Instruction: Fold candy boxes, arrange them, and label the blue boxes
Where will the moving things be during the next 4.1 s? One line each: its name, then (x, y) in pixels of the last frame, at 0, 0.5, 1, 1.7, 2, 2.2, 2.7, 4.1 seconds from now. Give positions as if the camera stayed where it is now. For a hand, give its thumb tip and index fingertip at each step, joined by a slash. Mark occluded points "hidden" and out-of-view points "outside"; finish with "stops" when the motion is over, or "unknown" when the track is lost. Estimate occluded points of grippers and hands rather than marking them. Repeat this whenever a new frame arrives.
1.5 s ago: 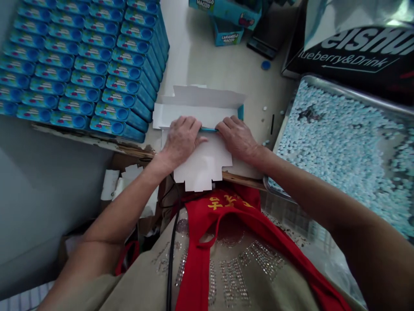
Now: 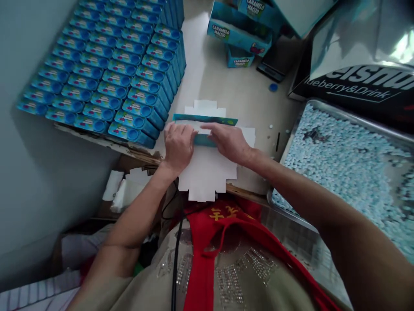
teal and white candy display box: (210, 131) (213, 132) (228, 146) (216, 164) (226, 170) (228, 164) (243, 164) (242, 154)
left hand: (197, 132)/(196, 136) (202, 147)/(196, 140) (204, 161)/(195, 158) (212, 135)/(213, 126) (208, 146)/(215, 135) (211, 142)/(213, 137) (209, 136)/(210, 135) (211, 132)/(212, 137)
right hand: (211, 133)/(203, 130) (209, 147)/(211, 143) (228, 158)/(222, 157) (234, 146)/(245, 131) (237, 152)/(235, 138) (235, 152)/(228, 145) (230, 142)/(221, 144) (227, 149)/(229, 135)

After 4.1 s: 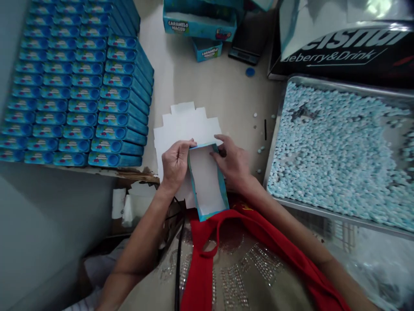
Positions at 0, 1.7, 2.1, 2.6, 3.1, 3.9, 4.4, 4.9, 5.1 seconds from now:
teal and white candy display box: (208, 181) hidden outside stops
teal and white candy display box: (181, 130) (181, 130) (192, 168) (209, 172) (209, 172) (210, 177) (213, 177) (208, 154) (198, 150)
left hand: (190, 142)/(194, 145) (185, 125)/(177, 109) (172, 110)/(168, 116) (175, 134)/(180, 130) (194, 139)/(195, 128) (197, 135)/(198, 134) unknown

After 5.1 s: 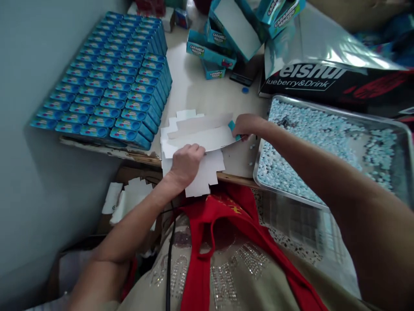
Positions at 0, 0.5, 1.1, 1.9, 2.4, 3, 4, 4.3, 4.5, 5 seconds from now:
teal and white candy display box: (201, 136) (201, 138) (201, 143) (206, 139) (194, 127) (177, 127) (199, 147) (205, 147) (201, 151) (203, 158)
left hand: (202, 156)/(202, 157) (202, 139)/(189, 150) (206, 152)/(201, 152) (202, 163)/(204, 158) (203, 154)/(204, 152) (177, 138)/(181, 131) (193, 152)/(184, 156) (208, 157)/(196, 147) (199, 132)/(183, 119) (192, 128)/(193, 122)
right hand: (230, 137)/(236, 139) (223, 146)/(218, 142) (212, 150)/(215, 150) (209, 125)/(205, 121) (215, 137)/(218, 129) (190, 123)/(185, 125) (195, 152)/(201, 150) (220, 140)/(213, 147) (224, 131)/(213, 124) (213, 133)/(208, 132)

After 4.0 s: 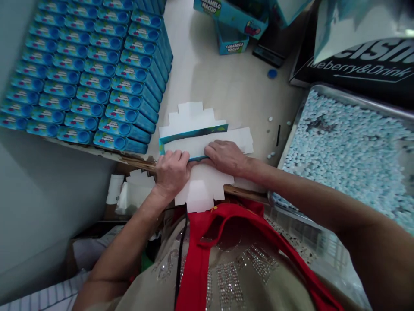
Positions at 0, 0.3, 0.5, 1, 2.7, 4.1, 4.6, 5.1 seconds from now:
teal and white candy display box: (204, 145) (212, 149) (207, 155) (208, 160) (220, 177) (212, 177) (260, 61) outside
left hand: (198, 160)/(187, 162) (216, 172)/(202, 157) (207, 139)/(187, 120) (197, 128)/(198, 120) (211, 133)/(208, 138) (206, 140)/(206, 142) (186, 117)/(181, 106) (188, 116)/(185, 106)
right hand: (200, 159)/(207, 155) (231, 148)/(222, 155) (239, 139)/(225, 129) (224, 137)/(218, 133) (238, 140)/(228, 140) (217, 139)/(216, 141) outside outside

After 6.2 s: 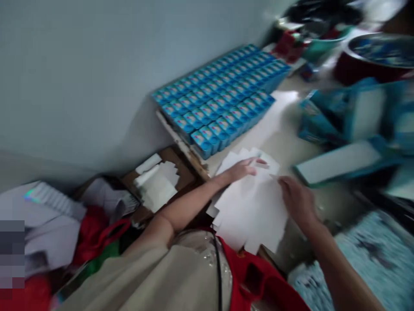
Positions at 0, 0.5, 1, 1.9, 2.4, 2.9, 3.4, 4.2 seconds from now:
teal and white candy display box: (251, 206) (259, 217) (247, 195) (250, 196) (252, 188) (255, 180) (257, 172) (249, 170)
left hand: (254, 174)/(266, 165) (274, 178)/(275, 168) (259, 157)/(255, 161) (262, 165)/(268, 163) unknown

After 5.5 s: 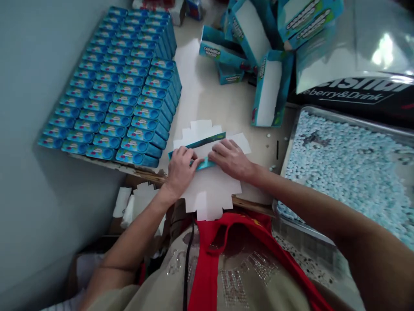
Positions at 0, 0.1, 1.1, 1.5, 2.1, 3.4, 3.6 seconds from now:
teal and white candy display box: (207, 151) (205, 153) (208, 179) (211, 183) (211, 186) stops
left hand: (199, 157)/(194, 161) (201, 167)/(195, 169) (202, 151)/(196, 141) (201, 151)/(202, 149) (206, 150)/(205, 146) (204, 155)/(204, 155) (200, 154)/(203, 155)
right hand: (208, 160)/(210, 159) (211, 169)/(209, 164) (227, 157)/(233, 144) (228, 161)/(224, 155) (225, 156)/(218, 150) (214, 157)/(212, 156) (209, 153)/(208, 153)

